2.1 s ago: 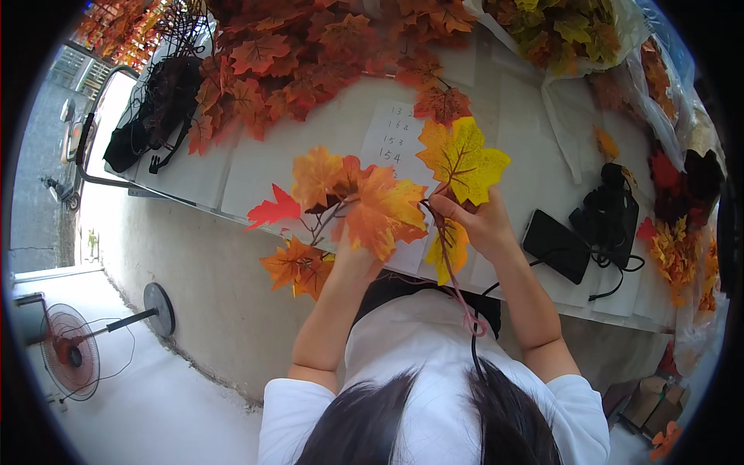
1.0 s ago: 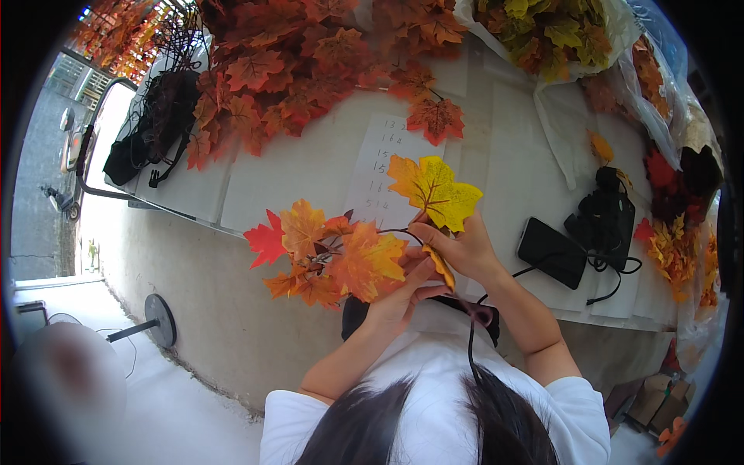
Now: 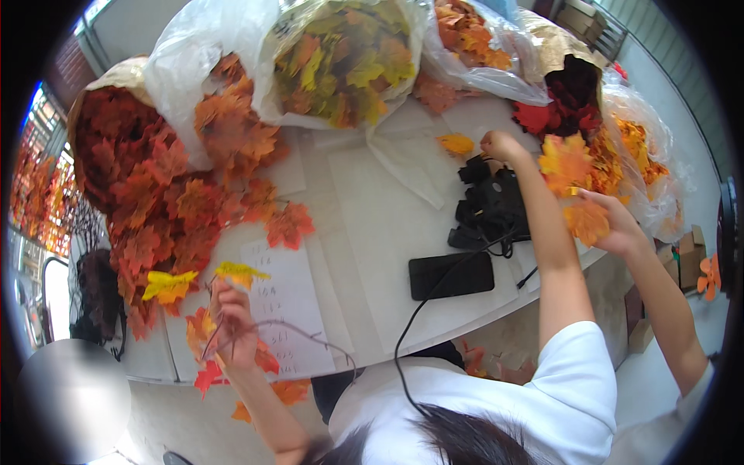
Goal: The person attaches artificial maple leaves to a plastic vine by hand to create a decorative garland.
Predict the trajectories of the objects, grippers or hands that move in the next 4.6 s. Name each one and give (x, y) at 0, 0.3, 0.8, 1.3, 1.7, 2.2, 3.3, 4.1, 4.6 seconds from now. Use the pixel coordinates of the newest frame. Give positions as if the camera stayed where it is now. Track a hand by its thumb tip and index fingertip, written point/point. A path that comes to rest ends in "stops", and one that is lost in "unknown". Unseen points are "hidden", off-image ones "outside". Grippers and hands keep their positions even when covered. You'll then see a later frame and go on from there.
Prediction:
brown vine garland with maple leaves: (230, 328) (261, 326) (299, 323) (281, 352) (281, 347) (287, 347) (285, 340) (268, 310) (264, 317)
golden-yellow leaf sprig: (471, 148) (466, 148) (399, 198) (344, 272) (340, 278) (337, 279) (328, 261) (310, 241) (313, 246)
left hand: (208, 297)/(213, 284) (265, 293)/(277, 281) (322, 290)/(335, 279) (305, 307)/(308, 301) (303, 308)/(305, 303) (304, 310)/(312, 303) (282, 302)/(301, 286) (259, 268)/(272, 251) (266, 274)/(278, 263)
right hand: (478, 143)/(480, 139) (470, 152)/(472, 148) (408, 193)/(401, 195) (350, 287)/(347, 282) (337, 305)/(329, 296) (334, 306)/(327, 295) (319, 283)/(321, 279) (290, 250)/(291, 250) (292, 258)/(291, 257)

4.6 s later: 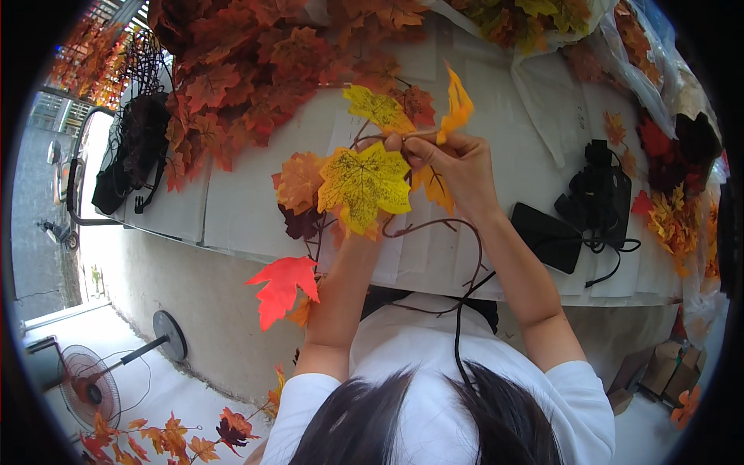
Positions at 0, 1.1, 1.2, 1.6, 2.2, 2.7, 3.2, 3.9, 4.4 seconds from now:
brown vine garland with maple leaves: (346, 195) (341, 205) (340, 204) (346, 200) (346, 199) (278, 203) (301, 205) (320, 221) (317, 214)
golden-yellow leaf sprig: (443, 139) (450, 170) (448, 169) (453, 168) (440, 139) (341, 157) (363, 141) (371, 131) (376, 133)
red-orange maple leaf sprig: (401, 91) (401, 91) (401, 91) (401, 91) (401, 91) (399, 94) (461, 132) (460, 165) (459, 167)
left hand: (372, 147)/(390, 141) (387, 165)/(389, 152) (387, 168)/(385, 153) (391, 157)/(396, 150) (378, 172)/(410, 169) (311, 167)/(319, 161) (367, 163)/(370, 165) (400, 181)/(404, 178) (399, 177)/(406, 175)
right hand: (416, 142)/(411, 140) (417, 163)/(414, 155) (416, 162)/(413, 155) (420, 161)/(418, 155) (425, 150)/(420, 148) (415, 81)/(430, 81) (427, 106)/(422, 107) (418, 180)/(419, 177) (420, 182)/(420, 179)

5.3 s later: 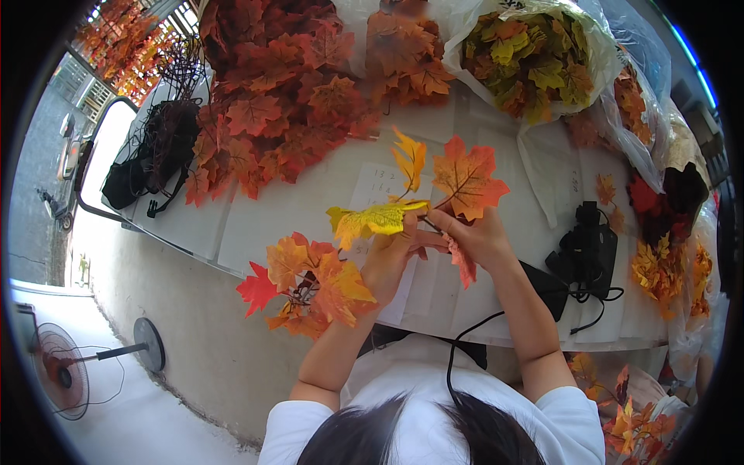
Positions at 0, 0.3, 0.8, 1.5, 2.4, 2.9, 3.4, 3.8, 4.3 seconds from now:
brown vine garland with maple leaves: (349, 250) (353, 230) (359, 232) (363, 242) (366, 232) (376, 231) (388, 228) stops
golden-yellow leaf sprig: (409, 172) (409, 159) (410, 160) (414, 185) (411, 185) (423, 192) (424, 190) (416, 196) (424, 192)
red-orange maple leaf sprig: (465, 203) (459, 186) (460, 186) (448, 200) (441, 196) (455, 199) (456, 201) (452, 204) (462, 202)
red and burgundy leaf sprig: hidden hidden hidden hidden hidden hidden hidden (631, 199) (564, 160)
left hand: (417, 227)/(432, 224) (443, 259)/(438, 243) (418, 251)/(432, 249) (455, 263)/(458, 254) (396, 243)/(406, 242) (397, 229)/(408, 228) (411, 226)/(419, 229) (410, 233)/(415, 235) (424, 232)/(429, 235)
right hand: (433, 218)/(435, 216) (437, 192)/(439, 195) (436, 190)/(440, 198) (433, 200)/(428, 206) (427, 203)/(427, 204) (572, 184)/(571, 180) (635, 219)/(649, 215) (623, 207)/(630, 208) (596, 170)/(596, 160)

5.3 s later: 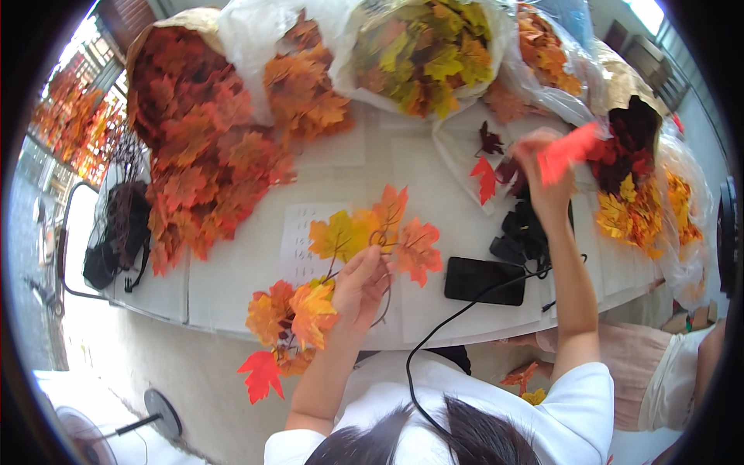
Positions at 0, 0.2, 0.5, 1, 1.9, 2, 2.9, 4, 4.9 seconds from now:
brown vine garland with maple leaves: (331, 273) (333, 274) (322, 272) (318, 270) (302, 272) (297, 264) (305, 261) (312, 268) (329, 270)
golden-yellow leaf sprig: (370, 226) (366, 223) (351, 216) (347, 214) (311, 213) (297, 207) (273, 257) (267, 240) (301, 239)
red-orange maple leaf sprig: (405, 232) (401, 221) (378, 200) (376, 197) (330, 202) (308, 187) (294, 213) (290, 196) (311, 196)
red and burgundy leaf sprig: (549, 160) (465, 256) (439, 260) (433, 262) (350, 197) (342, 188) (330, 181) (334, 191) (373, 184)
orange maple leaf sprig: hidden hidden hidden hidden hidden hidden (417, 251) (366, 265) (444, 215)
left hand: (368, 252)/(376, 249) (374, 253)/(383, 250) (371, 263)/(379, 261) (373, 269)/(378, 264) (339, 264)/(345, 251) (331, 254)/(335, 240) (371, 238)/(374, 225) (351, 203)/(356, 205) (396, 212)/(399, 208)
right hand: (514, 155)/(518, 153) (424, 263)/(428, 255) (399, 263)/(398, 258) (393, 272)/(392, 263) (345, 176)/(343, 172) (324, 115)/(327, 113) (418, 245)/(409, 236) (383, 261)/(374, 232) (417, 211)/(415, 207)

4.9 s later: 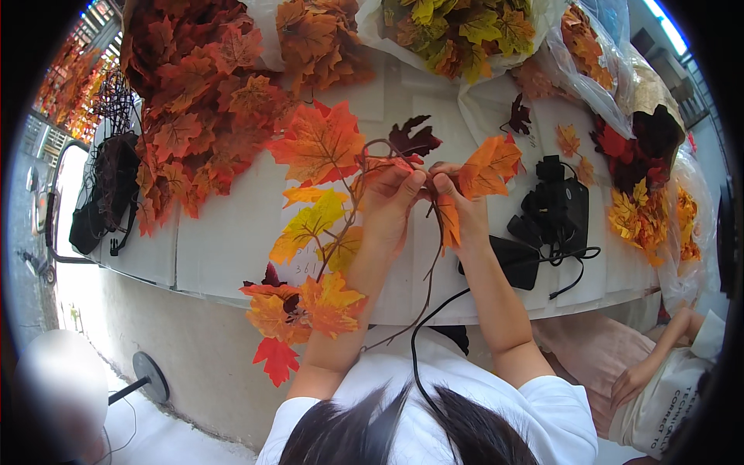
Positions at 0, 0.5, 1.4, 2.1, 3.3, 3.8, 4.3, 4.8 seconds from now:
brown vine garland with maple leaves: (337, 232) (335, 230) (344, 234) (350, 223) (314, 209) (320, 216) (321, 223) (326, 226)
red-orange maple leaf sprig: (322, 148) (316, 151) (325, 154) (334, 143) (281, 153) (287, 155) (286, 157) (290, 145)
red and burgundy leaf sprig: (395, 139) (392, 139) (398, 142) (389, 157) (298, 167) (303, 175) (304, 176) (304, 164)
orange maple leaf sprig: (471, 184) (467, 183) (458, 174) (459, 164) (373, 121) (391, 118) (391, 123) (393, 113)
yellow-green maple leaf sprig: hidden hidden hidden hidden (423, 167) (446, 160) (443, 161) (429, 152)
left hand: (418, 173)/(421, 170) (419, 175)/(419, 169) (421, 175)/(418, 174) (422, 176)/(422, 172) (373, 164)/(374, 159) (395, 168)/(397, 167) (398, 170)/(400, 168) (399, 160)/(401, 158)
right hand: (441, 175)/(439, 171) (441, 178)/(438, 175) (435, 179)/(430, 177) (435, 166)/(430, 167) (447, 176)/(454, 165) (419, 170)/(420, 165) (417, 174)/(412, 168) (413, 166)/(412, 163)

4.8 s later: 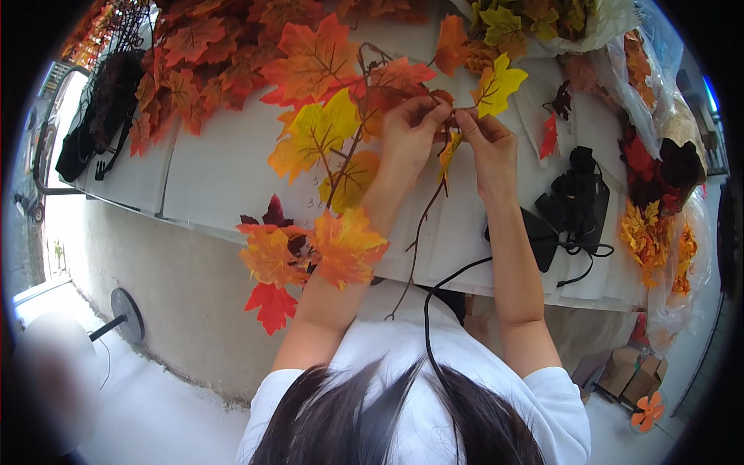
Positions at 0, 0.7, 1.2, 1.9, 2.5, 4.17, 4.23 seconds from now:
brown vine garland with maple leaves: (349, 163) (356, 158) (334, 147) (316, 142) (311, 148) (307, 153) (316, 144)
red-orange maple leaf sprig: (325, 67) (330, 66) (315, 78) (284, 89) (263, 100) (245, 86) (245, 86)
orange maple leaf sprig: (449, 58) (454, 63) (412, 43) (364, 53) (339, 40) (340, 52) (338, 45)
yellow-green maple leaf sprig: (479, 107) (471, 108) (447, 78) (406, 88) (374, 85) (347, 120) (356, 118)
salmon-red maple leaf sprig: hidden hidden hidden hidden outside (428, 151) (438, 154)
left hand: (446, 107)/(447, 106) (447, 116)/(442, 113) (437, 160)/(438, 155) (423, 142)/(436, 143) (413, 141)/(419, 142) (416, 148)/(414, 139) (420, 152)/(417, 140)
right hand: (460, 117)/(456, 115) (462, 118)/(456, 118) (436, 81)/(438, 83) (364, 20)/(379, 11) outside (429, 144)/(419, 150) (438, 144)/(426, 150)

